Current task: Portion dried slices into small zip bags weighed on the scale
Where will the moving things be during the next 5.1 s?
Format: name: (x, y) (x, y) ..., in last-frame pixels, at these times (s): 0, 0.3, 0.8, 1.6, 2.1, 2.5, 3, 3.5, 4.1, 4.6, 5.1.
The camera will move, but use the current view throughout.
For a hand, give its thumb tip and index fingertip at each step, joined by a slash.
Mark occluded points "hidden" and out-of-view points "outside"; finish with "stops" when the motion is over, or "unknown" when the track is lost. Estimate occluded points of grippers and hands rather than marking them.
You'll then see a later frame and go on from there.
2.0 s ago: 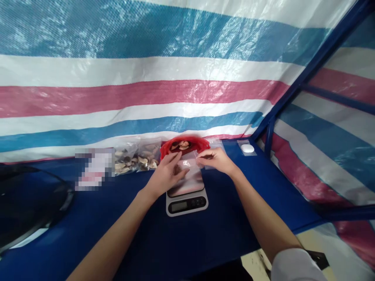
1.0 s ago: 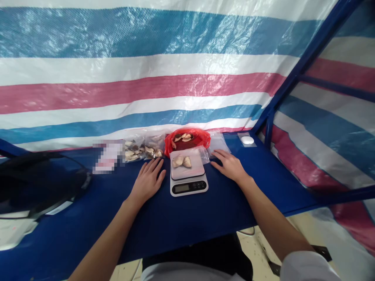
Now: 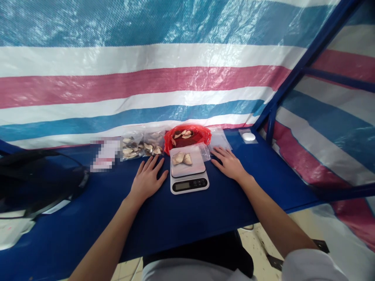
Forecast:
left hand: (166, 171)/(165, 159) (166, 170)/(164, 159) (181, 164)/(183, 155) (185, 152)/(186, 145) (190, 138)/(190, 140) (186, 139)/(183, 142) (181, 139)/(180, 142) (179, 145)/(177, 146) (175, 145)/(174, 146) stops
right hand: (213, 160)/(210, 152) (213, 158)/(210, 150) (204, 151)/(204, 148) (201, 152)/(200, 150) (200, 138)/(197, 136) (197, 136)/(196, 137) (195, 138)/(194, 139) (194, 141)/(194, 141) (194, 142)/(193, 143) (194, 141)/(194, 143) (192, 143)/(193, 146)

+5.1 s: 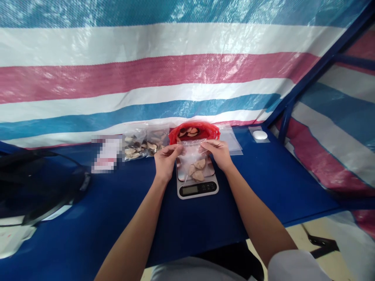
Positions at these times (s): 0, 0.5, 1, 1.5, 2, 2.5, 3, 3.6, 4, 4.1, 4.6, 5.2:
left hand: (182, 146)/(181, 148) (184, 147)/(183, 149) (187, 148)/(184, 148) (187, 148)/(185, 147) (186, 148)/(184, 148) (191, 146)/(189, 147) (193, 146)/(192, 149) (194, 146)/(192, 145) (193, 146)/(192, 149) stops

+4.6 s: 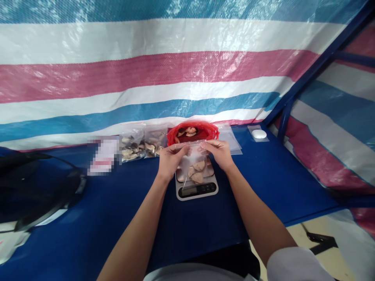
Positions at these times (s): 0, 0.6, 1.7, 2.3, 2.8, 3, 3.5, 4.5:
clear zip bag of dried slices: (194, 164) (195, 166) (195, 164) (194, 163) (193, 163) (193, 161) (187, 156) (152, 139)
left hand: (191, 147)/(190, 148) (190, 148)/(190, 149) (191, 147)/(190, 150) (189, 146)/(188, 148) (190, 145)/(188, 147) (186, 145)/(185, 148) (174, 139)/(175, 142) (136, 145)/(139, 141)
right hand: (200, 143)/(199, 147) (198, 147)/(197, 151) (196, 146)/(196, 150) (198, 144)/(198, 148) (200, 144)/(199, 148) (202, 141)/(201, 145) (193, 151)/(191, 148) (157, 132)/(154, 130)

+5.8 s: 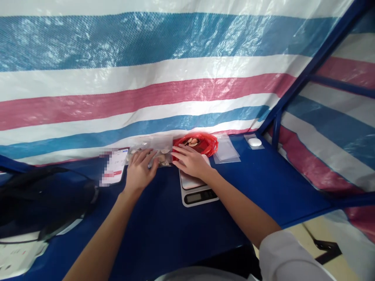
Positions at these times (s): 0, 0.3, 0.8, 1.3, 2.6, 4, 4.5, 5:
small clear zip bag: hidden hidden hidden hidden (224, 149) (198, 154) (191, 160) (191, 155)
left hand: (157, 157)/(158, 153) (173, 171)/(174, 165) (176, 181)/(175, 169) (177, 180)/(176, 169) (176, 180)/(176, 169) (190, 148)/(193, 147) (184, 143)/(184, 144) (182, 142)/(180, 140)
right hand: (174, 161)/(171, 154) (208, 164)/(204, 158) (218, 171)/(214, 162) (218, 171)/(214, 162) (223, 153)/(222, 152) (205, 147)/(201, 145) (196, 141)/(192, 146) (195, 140)/(194, 143)

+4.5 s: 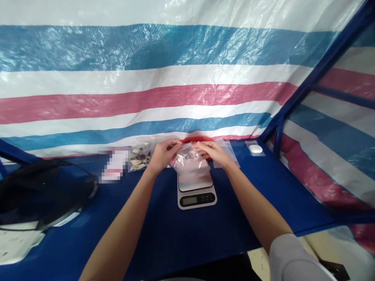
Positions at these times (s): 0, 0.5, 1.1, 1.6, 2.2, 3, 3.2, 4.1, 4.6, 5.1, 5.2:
small clear zip bag: (189, 162) (190, 157) (186, 163) (188, 161) (186, 164) (192, 161) (190, 160) (185, 160) (176, 159) stops
left hand: (184, 144)/(183, 145) (181, 144)/(180, 141) (185, 150)/(185, 146) (186, 148)/(185, 150) (186, 148)/(182, 158) (205, 164)/(189, 139) (199, 158)/(189, 140) (192, 158)/(187, 143) (184, 151)/(180, 140) stops
right hand: (195, 144)/(191, 148) (194, 143)/(193, 145) (195, 142)/(192, 148) (193, 149)/(192, 150) (191, 152)/(190, 153) (194, 148)/(192, 150) (194, 148)/(192, 150) (195, 148)/(192, 147) (198, 145)/(193, 144) unknown

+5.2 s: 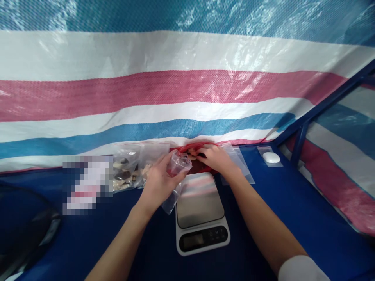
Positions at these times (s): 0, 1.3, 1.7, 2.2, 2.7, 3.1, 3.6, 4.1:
small clear zip bag: (176, 179) (180, 183) (180, 187) (177, 182) (177, 181) (177, 182) (177, 182) (181, 186)
dried slice: hidden hidden hidden hidden hidden (198, 155) (199, 154) (186, 164)
left hand: (187, 169)/(181, 151) (192, 174)/(189, 153) (197, 178)/(192, 153) (191, 172)/(185, 150) (191, 172)/(185, 151) (190, 173)/(184, 151) (190, 172)/(184, 151) (195, 176)/(193, 158)
right hand: (195, 156)/(195, 153) (196, 159)/(192, 159) (191, 168)/(193, 177) (202, 155)/(195, 155) (198, 158)/(195, 152) (199, 157)/(194, 153) (201, 153)/(195, 155) (189, 161)/(182, 167)

